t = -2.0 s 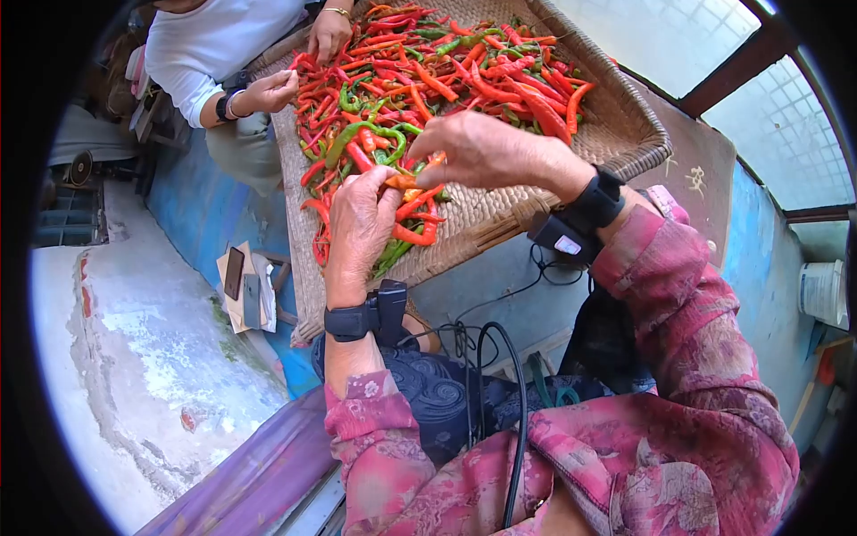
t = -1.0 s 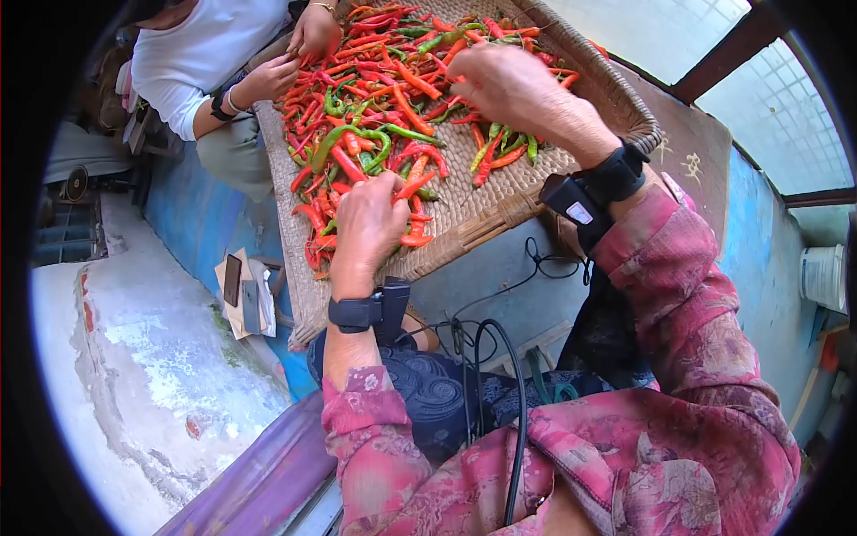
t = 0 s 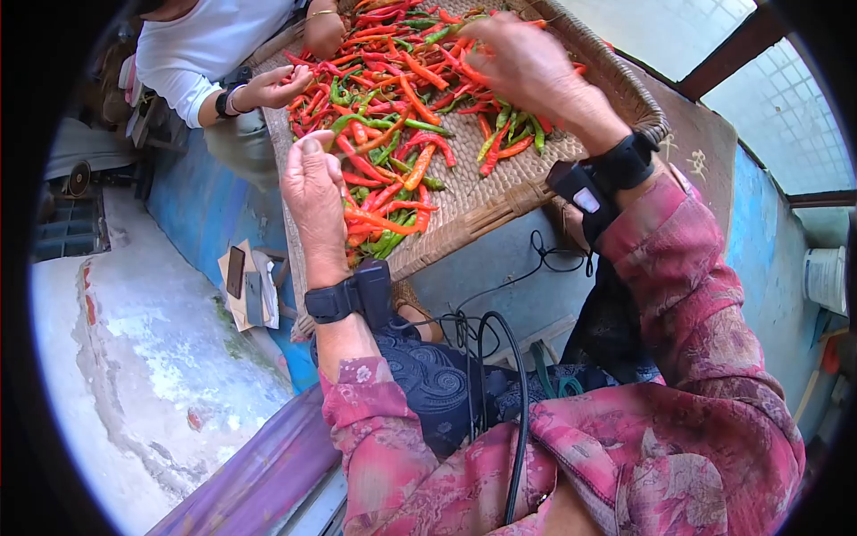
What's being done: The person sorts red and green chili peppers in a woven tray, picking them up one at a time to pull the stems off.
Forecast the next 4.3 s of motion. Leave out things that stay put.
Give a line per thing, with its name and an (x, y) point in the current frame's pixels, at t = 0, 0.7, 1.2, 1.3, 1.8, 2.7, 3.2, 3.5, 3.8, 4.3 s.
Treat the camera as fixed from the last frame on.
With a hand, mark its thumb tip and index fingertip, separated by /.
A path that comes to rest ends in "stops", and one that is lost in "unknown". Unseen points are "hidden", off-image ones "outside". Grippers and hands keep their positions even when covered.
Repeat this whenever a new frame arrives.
long red chili: (379, 221) (372, 171) (495, 76) (495, 76) (495, 76) (495, 76) (495, 76) (495, 76) (495, 76) hidden
green chili: hidden (335, 201) (349, 199) (355, 200) (395, 52) (500, 32) stops
brownish red chili: hidden hidden hidden hidden hidden (425, 168) (405, 61) hidden hidden hidden
long orange chili: (419, 166) (419, 166) (419, 166) (419, 166) (419, 166) (396, 152) (380, 143) (392, 134) (377, 147) (490, 61)
left hand: (315, 137)/(337, 136) (234, 182)/(247, 168) (250, 166)/(261, 155) (256, 164)/(267, 152) (361, 140)/(363, 138) (389, 185)/(395, 169) (358, 171)/(367, 157) (358, 143)/(370, 144) (368, 143)/(370, 145) (400, 209)/(399, 187)
right hand: (471, 53)/(470, 36) (393, 174)/(404, 169) (397, 169)/(380, 135) (377, 227)/(363, 192) (426, 4)/(421, 33) (415, 149)/(404, 130) (431, 69)/(439, 66) (449, 42)/(457, 34) (407, 151)/(412, 139) (510, 28)/(515, 25)

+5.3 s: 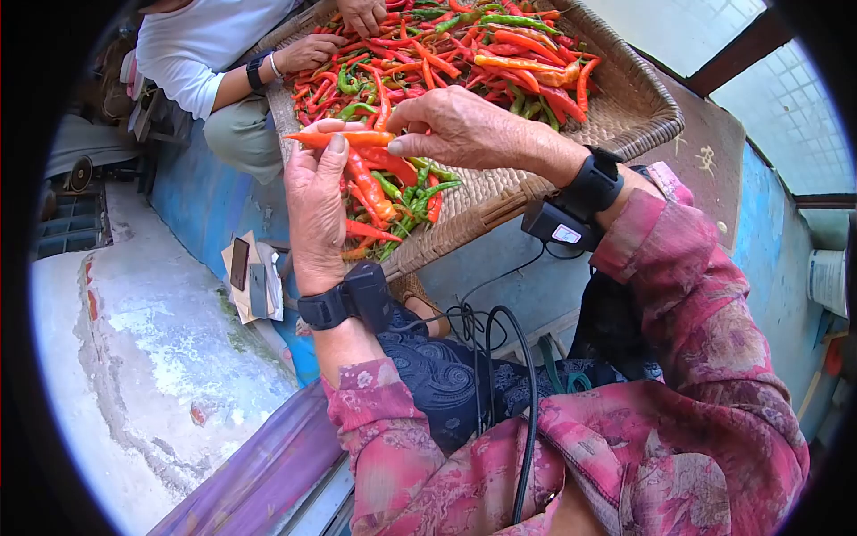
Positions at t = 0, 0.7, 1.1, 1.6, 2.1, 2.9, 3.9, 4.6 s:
slender orange-red chili: (343, 138) (474, 21) (518, 54) (518, 54) (518, 54) (518, 54) hidden hidden
small thin red chili: hidden (310, 134) (346, 131) (326, 132) (318, 126) hidden hidden hidden
plump red chili with orange shoulder: (368, 185) (359, 177) (389, 177) (381, 178) (366, 185) (396, 92) hidden hidden
left hand: (340, 132)/(343, 123) (333, 136)/(327, 128) (367, 132)/(371, 122) (345, 123)/(361, 118) (331, 127)/(362, 125) (397, 124)/(420, 125) (444, 123)/(458, 99) (423, 169)/(426, 152)
right hand: (395, 147)/(395, 129) (521, 43)/(533, 39) (398, 123)/(401, 107) (417, 70)/(432, 87) outside (394, 111)/(407, 114) (514, 4)/outside (483, 53)/(488, 37)

